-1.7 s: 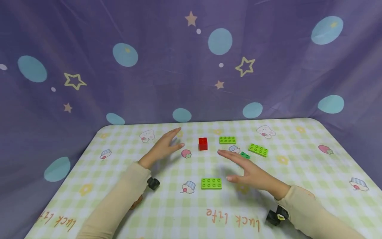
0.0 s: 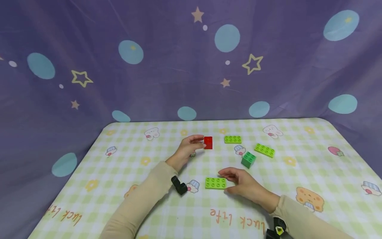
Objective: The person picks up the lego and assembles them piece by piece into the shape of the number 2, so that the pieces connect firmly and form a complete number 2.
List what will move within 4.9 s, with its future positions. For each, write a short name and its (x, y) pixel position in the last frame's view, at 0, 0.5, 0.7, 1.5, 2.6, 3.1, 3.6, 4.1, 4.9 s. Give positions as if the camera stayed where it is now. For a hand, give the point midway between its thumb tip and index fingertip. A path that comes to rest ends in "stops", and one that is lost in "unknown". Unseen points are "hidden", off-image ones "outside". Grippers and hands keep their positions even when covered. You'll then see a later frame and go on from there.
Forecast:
red square brick: (208, 143) (208, 142) (208, 143) (208, 143) (206, 158) (206, 171) (209, 177) stops
left hand: (200, 141) (202, 141) (202, 141) (202, 142) (199, 156) (200, 170) (203, 176) stops

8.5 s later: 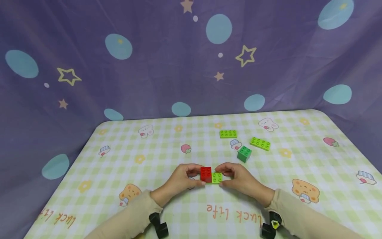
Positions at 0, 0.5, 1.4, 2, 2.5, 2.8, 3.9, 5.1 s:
lime green flat lego plate: (260, 143) (260, 143) (259, 143) (260, 144) (259, 141) (252, 140) (213, 167) (210, 171)
right hand: (212, 177) (228, 164) (258, 140) (257, 144) (257, 141) (251, 139) (212, 166) (209, 169)

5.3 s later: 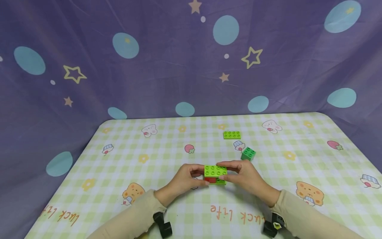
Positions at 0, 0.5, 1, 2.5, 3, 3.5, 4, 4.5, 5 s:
left hand: (205, 177) (206, 172) (207, 169) stops
right hand: (213, 170) (213, 170) (212, 170) (213, 171) (213, 170) (217, 168) (241, 151) (243, 153) (243, 154)

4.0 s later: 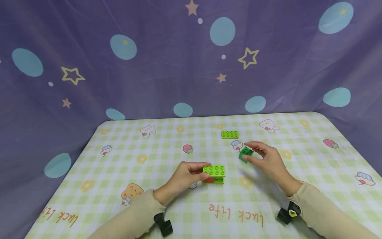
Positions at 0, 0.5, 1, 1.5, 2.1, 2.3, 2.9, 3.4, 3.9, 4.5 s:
dark green square brick: (246, 153) (246, 154) (245, 153) (238, 154) (229, 158) (226, 160) (220, 164) stops
right hand: (238, 150) (241, 152) (241, 154) (233, 154) (225, 159) (221, 161) (216, 164) (213, 166) stops

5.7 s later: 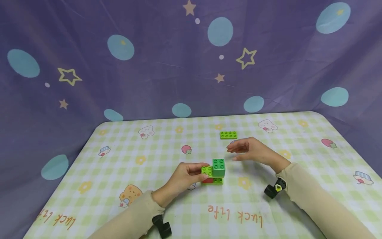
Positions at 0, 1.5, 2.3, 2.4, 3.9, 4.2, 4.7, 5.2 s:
lime green flat lego plate: (229, 135) (229, 135) (224, 136) (221, 138) (214, 161) stops
right hand: (226, 153) (227, 135) (222, 138) (220, 139) (212, 163) stops

